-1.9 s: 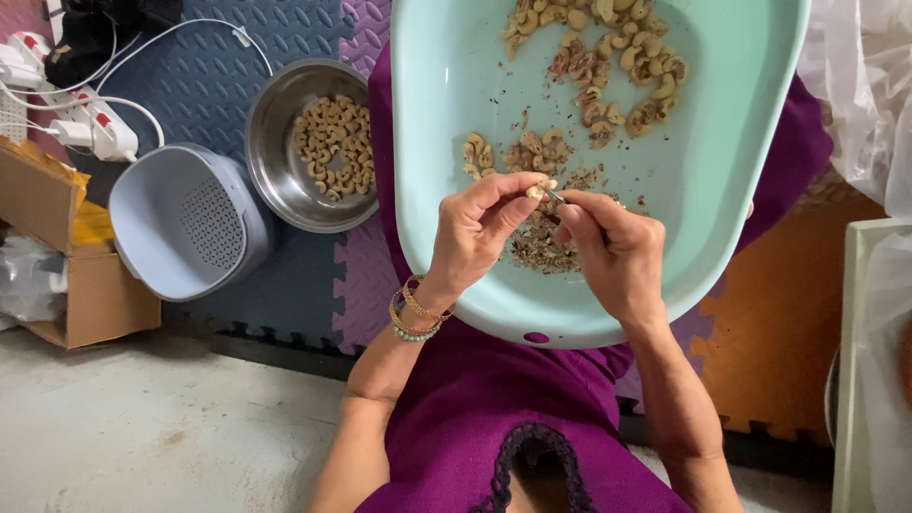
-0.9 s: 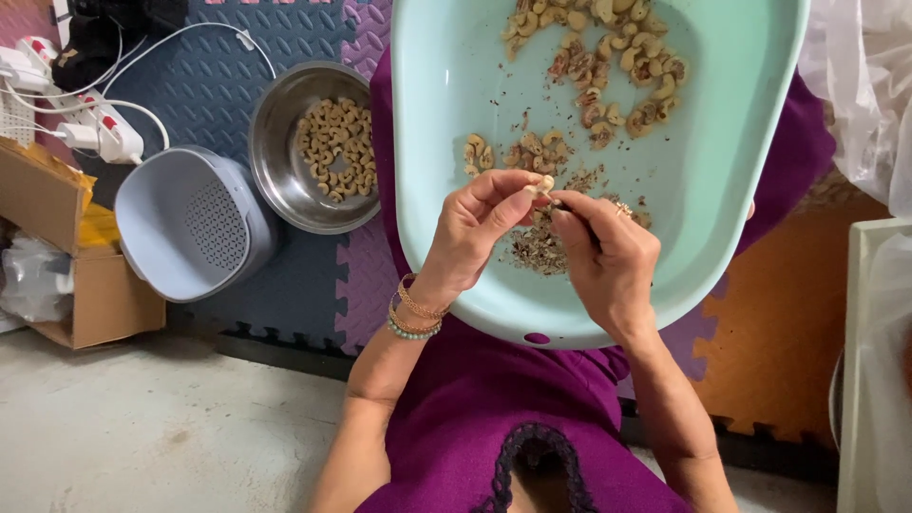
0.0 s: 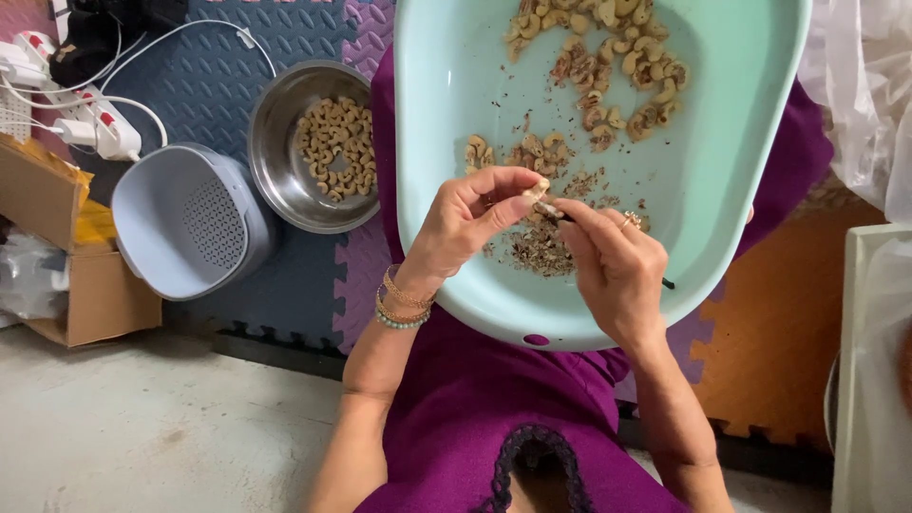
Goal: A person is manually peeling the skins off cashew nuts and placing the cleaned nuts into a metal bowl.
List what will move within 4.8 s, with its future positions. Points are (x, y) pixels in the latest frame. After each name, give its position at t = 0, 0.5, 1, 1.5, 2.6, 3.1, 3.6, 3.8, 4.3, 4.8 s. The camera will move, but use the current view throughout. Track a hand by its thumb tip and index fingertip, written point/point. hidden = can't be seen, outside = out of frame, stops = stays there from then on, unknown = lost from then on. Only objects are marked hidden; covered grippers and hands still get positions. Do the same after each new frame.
right hand: (574, 221)/(559, 204) (567, 217)/(554, 203) (568, 213)/(558, 199) (584, 218)/(569, 201) (570, 216)/(557, 202) (586, 206)/(575, 187) (569, 221)/(561, 203) (569, 220)/(561, 204) (576, 208)/(568, 189) (564, 219)/(557, 201)

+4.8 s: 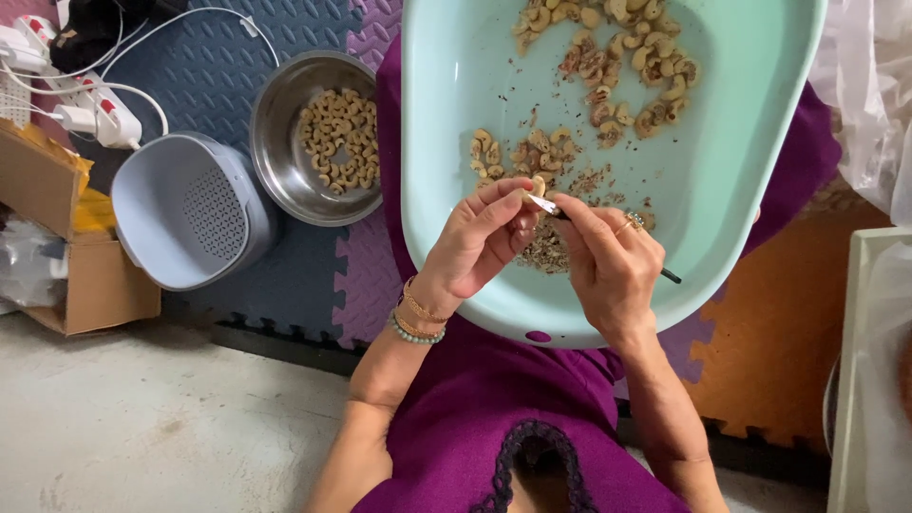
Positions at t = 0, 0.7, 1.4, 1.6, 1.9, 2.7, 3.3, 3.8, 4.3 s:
cashew nut: (536, 187) (539, 189) (541, 187) (540, 190) (510, 209) (523, 197) (525, 197) (526, 202) (543, 227)
left hand: (513, 197)/(529, 185) (518, 199)/(530, 189) (527, 203)/(531, 188) (524, 202)/(533, 189) (493, 215)/(505, 206) (505, 208)/(515, 198) (505, 205)/(512, 201) (515, 214)/(518, 205) (525, 223)/(533, 226)
right hand: (567, 216)/(560, 198) (562, 215)/(558, 196) (565, 215)/(557, 199) (573, 213)/(564, 192) (576, 216)/(569, 197) (555, 230)/(546, 209) (569, 225)/(558, 205) (557, 228)/(548, 208) (547, 238)/(542, 218)

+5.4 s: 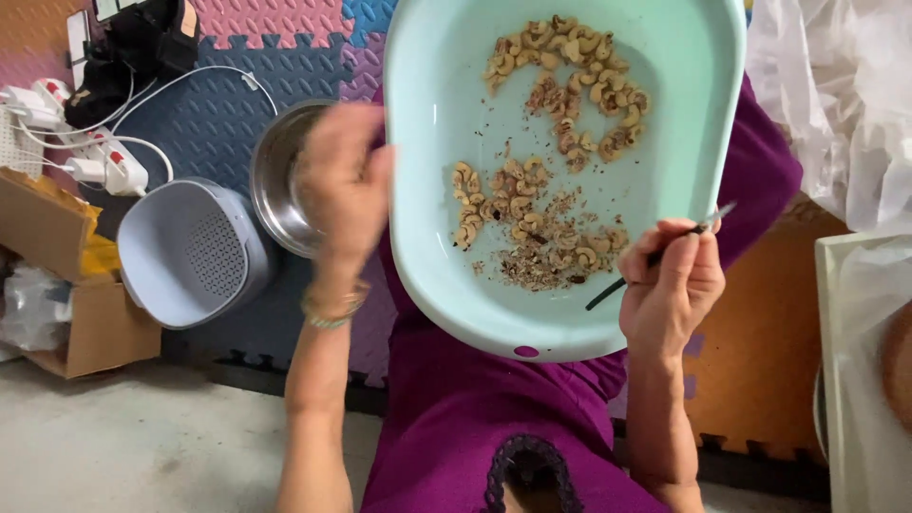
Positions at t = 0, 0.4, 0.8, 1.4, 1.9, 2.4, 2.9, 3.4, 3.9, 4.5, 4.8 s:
small black-handled knife: (675, 244) (681, 241) (664, 223) (562, 216) (537, 226) (530, 225) (535, 232) stops
cashew nut: hidden hidden (614, 148) (537, 198) (523, 205) (514, 205) (514, 208) (513, 217) stops
left hand: (397, 140)/(386, 111) (614, 111)/(630, 110) (606, 147)/(628, 134) (527, 214)/(539, 184) (509, 219)/(524, 190) (501, 223)/(512, 192) (509, 227)/(512, 196) (505, 235)/(511, 204) stops
right hand: (692, 237)/(665, 226) (692, 240)/(667, 230) (670, 222)/(644, 211) (567, 225)/(557, 205) (548, 237)/(534, 221) (540, 231)/(528, 212) (545, 237)/(535, 221) (547, 232)/(542, 214) (559, 234)/(544, 221) (556, 237)/(539, 225) (554, 236)/(537, 225)

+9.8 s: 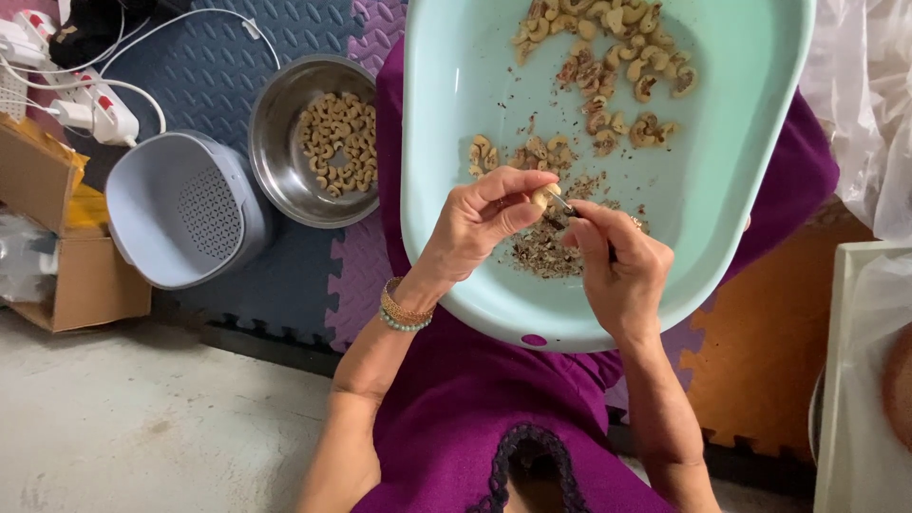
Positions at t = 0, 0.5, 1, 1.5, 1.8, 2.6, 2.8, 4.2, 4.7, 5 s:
small black-handled knife: (569, 209) (562, 224) (692, 219) (673, 213) (694, 217) (709, 225) (709, 223) (585, 206) (577, 207) (577, 206)
cashew nut: (544, 195) (536, 190) (322, 164) (386, 152) (311, 133) hidden hidden hidden hidden hidden
left hand: (538, 215)/(549, 180) (524, 199)/(543, 171) (310, 180)/(326, 148) (365, 163)/(380, 157) (315, 149)/(306, 128) (625, 72)/(635, 74) (658, 97)/(677, 80) (551, 211)/(572, 183) stops
right hand: (582, 215)/(571, 205) (573, 230)/(567, 218) (703, 212)/(699, 204) (679, 210)/(673, 201) (707, 215)/(704, 202) (723, 222)/(714, 209) (722, 218)/(713, 205) (597, 221)/(582, 207) (591, 221)/(576, 207) (589, 220)/(575, 206)

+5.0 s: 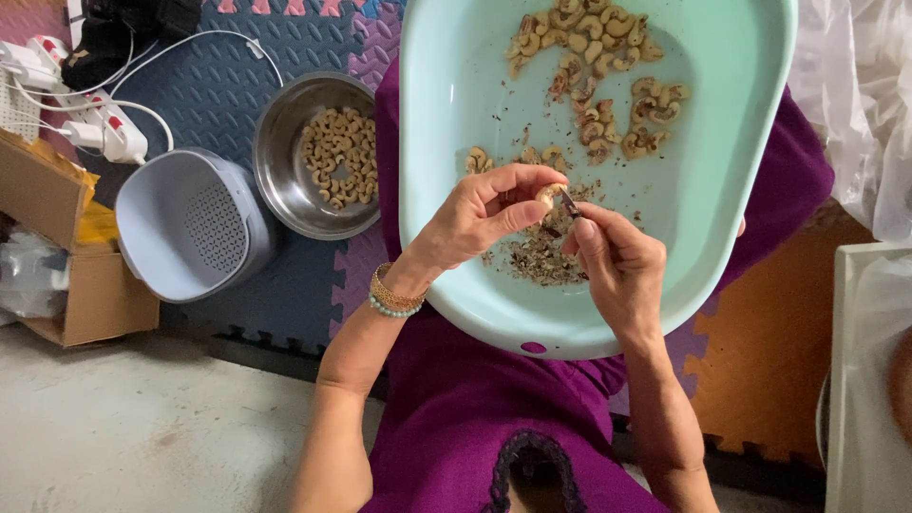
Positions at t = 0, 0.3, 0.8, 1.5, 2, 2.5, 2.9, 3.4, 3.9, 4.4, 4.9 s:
small black-handled knife: (573, 208) (574, 206) (574, 205) (572, 203) (578, 204) (576, 206) (575, 217) (563, 218) (562, 208) (560, 220) (557, 221)

